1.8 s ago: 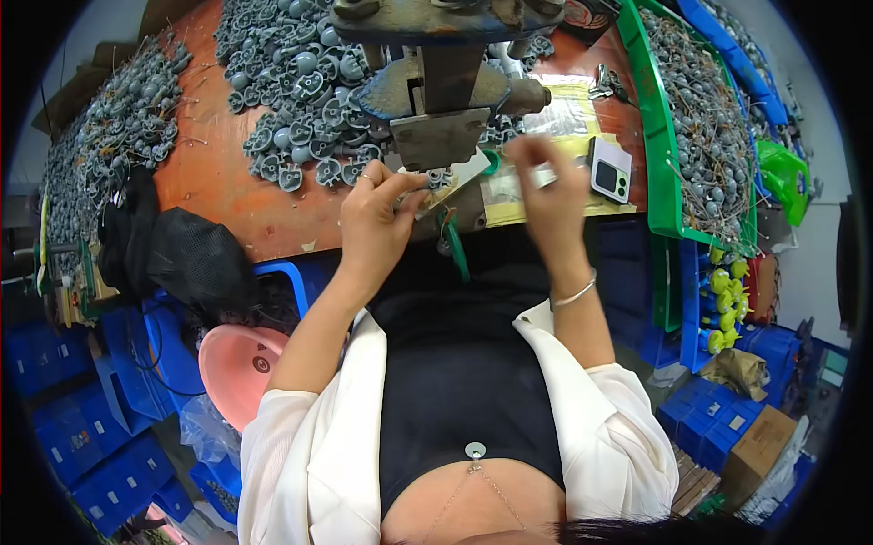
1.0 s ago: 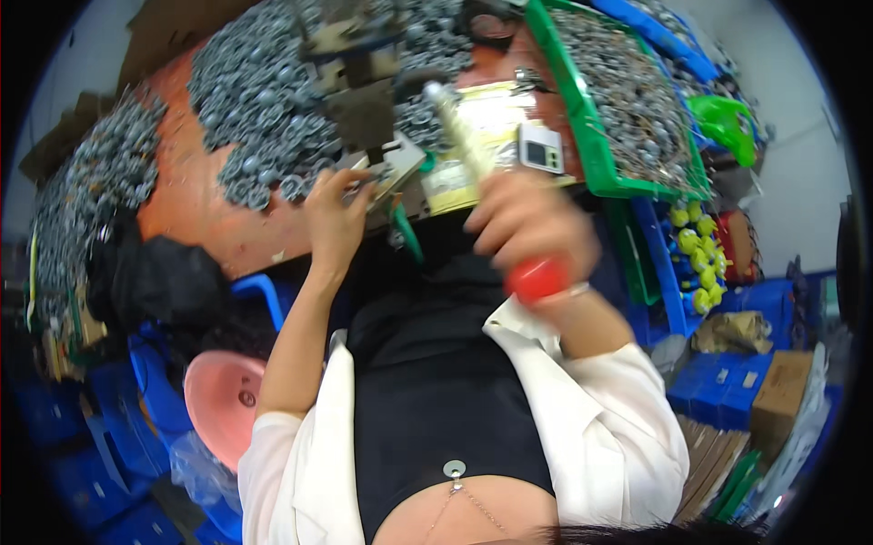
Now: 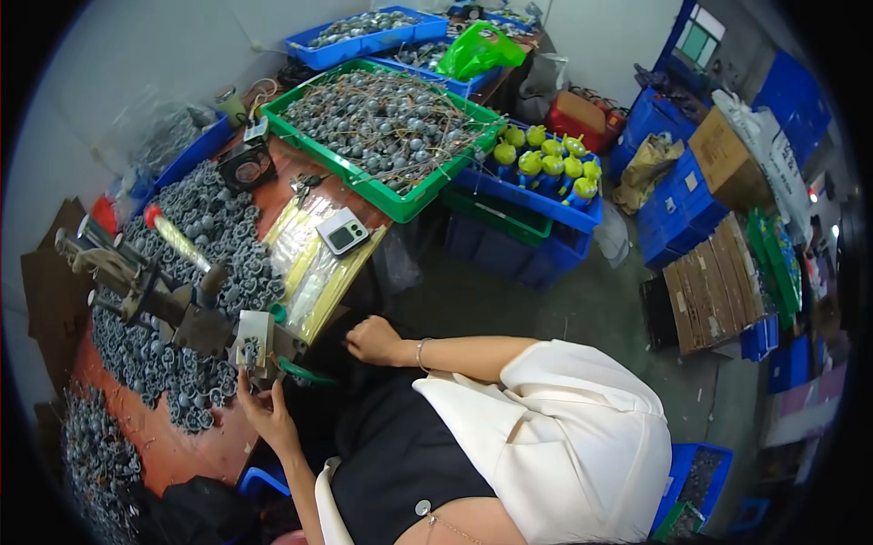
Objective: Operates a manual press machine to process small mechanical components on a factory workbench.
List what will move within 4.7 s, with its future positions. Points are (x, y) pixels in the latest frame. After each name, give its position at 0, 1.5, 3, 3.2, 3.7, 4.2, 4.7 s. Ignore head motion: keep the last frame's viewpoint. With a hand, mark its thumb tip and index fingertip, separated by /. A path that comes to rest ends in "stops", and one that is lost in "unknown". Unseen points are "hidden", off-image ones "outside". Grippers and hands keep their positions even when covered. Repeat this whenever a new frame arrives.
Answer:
grey plastic shell assembly with wire: (248, 353) (254, 358) (308, 390) (209, 423) hidden hidden hidden
left hand: (274, 384)/(240, 370) (284, 391)/(252, 375) (297, 422)/(300, 415) (191, 454)/(195, 450) (140, 423)/(129, 413) (202, 415)/(183, 408) (222, 420)/(210, 413)
right hand: (348, 348)/(359, 346) (433, 190)/(449, 187) (377, 117)/(384, 97) (401, 121)/(399, 97) (344, 98)/(345, 98) outside outside

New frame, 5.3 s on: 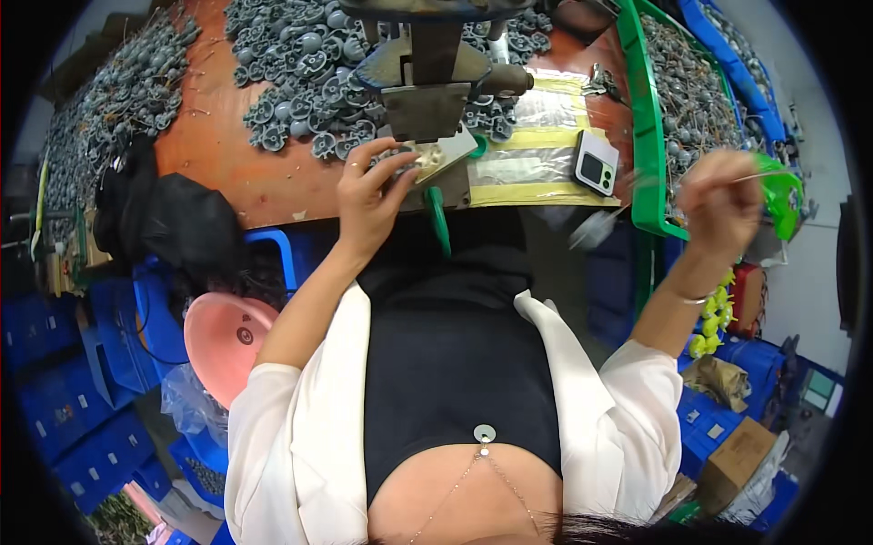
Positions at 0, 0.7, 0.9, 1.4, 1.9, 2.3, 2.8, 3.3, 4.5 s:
thin wire with grey ball: (662, 191) (353, 228) (361, 222) (374, 184) (375, 192) (402, 223) (419, 206) (425, 195) (403, 183)
small grey plastic cap: hidden hidden hidden (346, 148) (342, 167) (383, 190) (405, 194) (416, 161) (419, 152)
left hand: (411, 174)/(410, 156) (337, 139)/(341, 126) (338, 133)/(340, 123) (336, 169)/(336, 148) (339, 178)/(335, 145) (358, 204)/(367, 189) (406, 212)/(399, 185) (408, 170)/(402, 154) (397, 194)/(393, 187)
right hand: (705, 191)/(711, 176) (357, 247)/(365, 259) (365, 235)/(361, 243) (371, 183)/(377, 217) (370, 196)/(380, 223) (396, 177)/(382, 183) (413, 184)/(415, 182) (427, 175)/(437, 177) (575, 227)/(613, 177)

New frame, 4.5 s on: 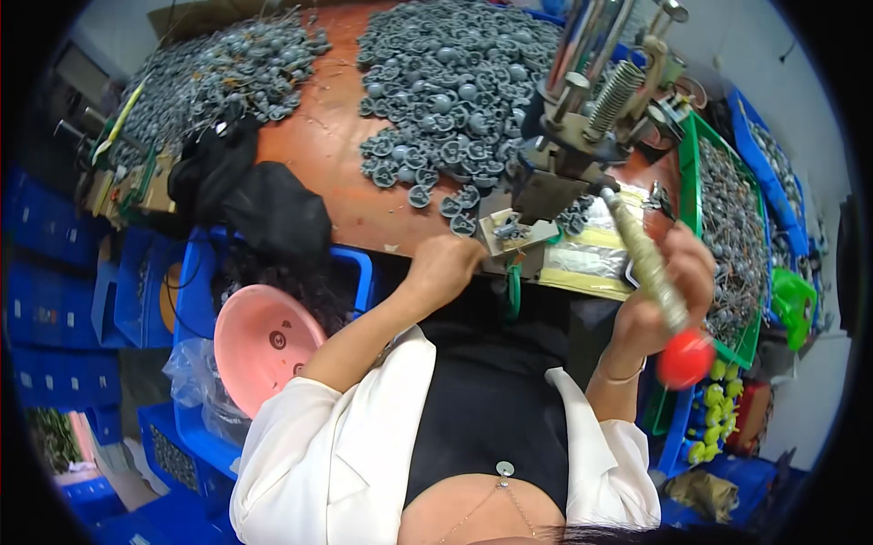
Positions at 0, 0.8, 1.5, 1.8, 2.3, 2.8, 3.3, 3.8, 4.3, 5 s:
press lever with red knob: (647, 270) hidden hidden hidden (588, 110) stops
grey plastic half shell: hidden hidden hidden hidden (380, 178) (503, 229) (494, 230) (495, 232) (517, 228) (517, 228)
thin wire with grey ball: hidden hidden hidden hidden hidden (729, 229) (782, 231) (805, 233) (704, 256) (567, 291)
left hand: (482, 256)/(479, 249) (387, 136)/(407, 114) (555, 502)/(592, 493) (387, 160)/(379, 148) (380, 187)/(374, 171) (495, 239)/(490, 218) (495, 241)/(487, 223) (508, 241)/(497, 228) (379, 154)/(373, 138) (385, 167)/(380, 159)
right hand: (637, 291)/(664, 263) (603, 283)/(602, 277) (598, 281)/(601, 276) (586, 268)/(588, 262) (710, 271)/(709, 270) (724, 229)/(726, 225) (804, 216)/(797, 221) (814, 224)/(807, 225) (744, 266)/(739, 249) (536, 334)/(535, 322)

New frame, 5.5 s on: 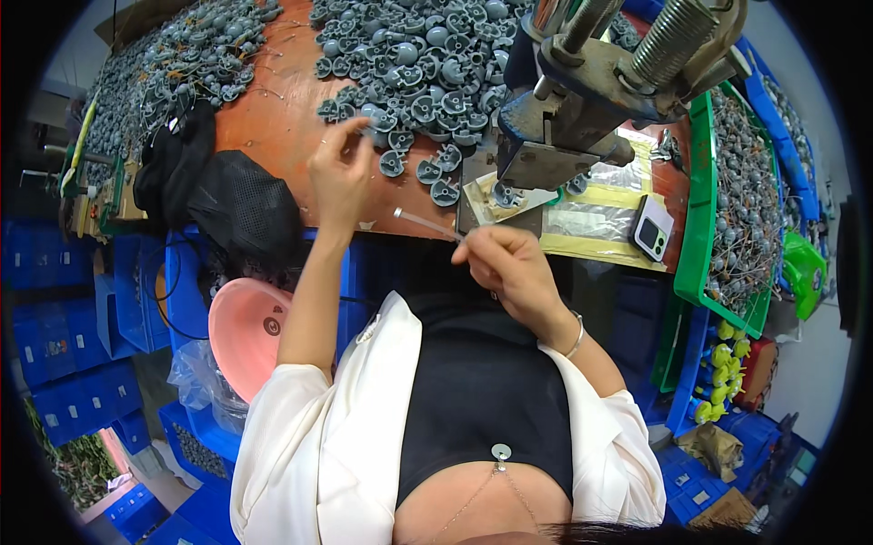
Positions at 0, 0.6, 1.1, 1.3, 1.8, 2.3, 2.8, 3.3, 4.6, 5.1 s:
press lever with red knob: (590, 51) (590, 51) (590, 51) (590, 51) (590, 51) (590, 51) (590, 51) (590, 51) (587, 70) (580, 45)
thin wire with grey ball: (453, 237) (479, 225) (471, 235) (476, 235) (488, 235) (500, 235) (492, 216) (488, 212) (450, 202) hidden
small grey plastic cap: (368, 132) (432, 179) (463, 225) (464, 221) (466, 213) (498, 213) (504, 199) (499, 196) (465, 178) hidden
left hand: (365, 137)/(366, 125) (424, 186)/(434, 167) (437, 224)/(462, 217) (427, 223)/(463, 218) (390, 204)/(390, 172) (480, 224)/(480, 209) (489, 206)/(493, 187) (485, 204)/(490, 187) (450, 212)/(446, 209) (283, 116)/(308, 100)
right hand: (472, 233)/(453, 260) (492, 212)/(483, 231) (466, 235)/(457, 247) (473, 221)/(464, 220) (472, 219)/(468, 215) (499, 221)/(515, 200) (505, 216)/(516, 189) (504, 218)/(516, 184) (683, 182)/(697, 161) (730, 213)/(733, 213)

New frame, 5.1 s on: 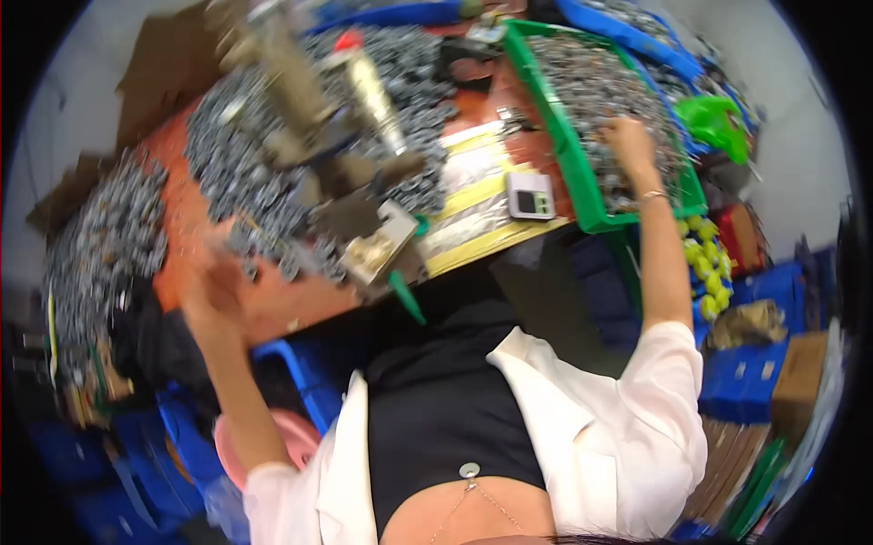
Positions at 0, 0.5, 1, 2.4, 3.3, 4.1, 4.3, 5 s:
grey plastic half shell: (250, 270) (245, 271) (369, 250) (373, 248) (373, 248) (373, 248) (373, 248) hidden
thin wire with grey ball: hidden (656, 69) (398, 367) hidden (348, 304) (340, 288) (339, 295) (374, 296)
small grey plastic cap: hidden hidden hidden hidden (256, 263) (298, 277) (305, 282) (360, 278)
left hand: (191, 267)/(203, 248) (256, 264)/(240, 265) (373, 270)/(372, 248) (270, 335)/(280, 330) (260, 266)/(251, 259) (284, 274)/(298, 267) (297, 275)/(314, 272) (265, 292)/(239, 267)
right hand: (604, 132)/(607, 130) (690, 67)/(676, 52) (429, 362)/(417, 359) (372, 327)/(381, 331) (363, 322)/(346, 320) (341, 293)/(356, 299) (340, 300)/(352, 304) (365, 268)/(363, 268)

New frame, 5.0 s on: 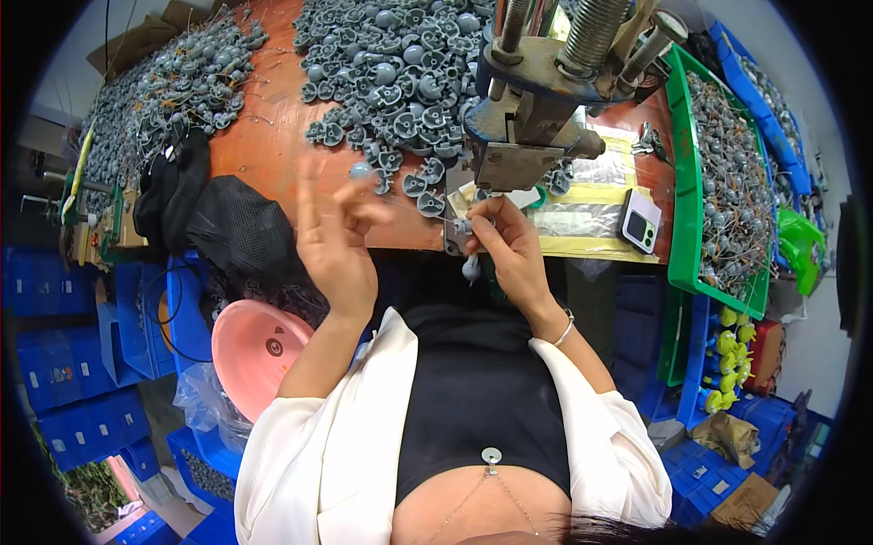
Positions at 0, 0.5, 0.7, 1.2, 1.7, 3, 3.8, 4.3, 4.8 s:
press lever with red knob: hidden hidden hidden (547, 55) (610, 44) (685, 121) (568, 54) stops
thin wire with grey ball: (469, 251) (489, 232) (474, 221) hidden hidden (483, 237) (459, 216) (445, 250) hidden
small grey plastic cap: (462, 226) (484, 204) (483, 205) (476, 198) (475, 191) (491, 197) (476, 195) (455, 231) hidden
left hand: (363, 202)/(338, 161) (468, 221)/(463, 204) (470, 211)/(470, 193) (461, 209)/(464, 195) (459, 201)/(464, 191) (478, 209)/(479, 195) (428, 220)/(454, 195) (437, 258)/(439, 260) (157, 102)/(151, 105)
right hand: (474, 219)/(470, 217) (483, 223)/(495, 200) (482, 221)/(494, 195) (532, 186)/(536, 169) (616, 113)/(630, 80) (652, 106)/(662, 59) (621, 169)/(624, 158) (745, 178)/(743, 183) (827, 181)/(828, 163)

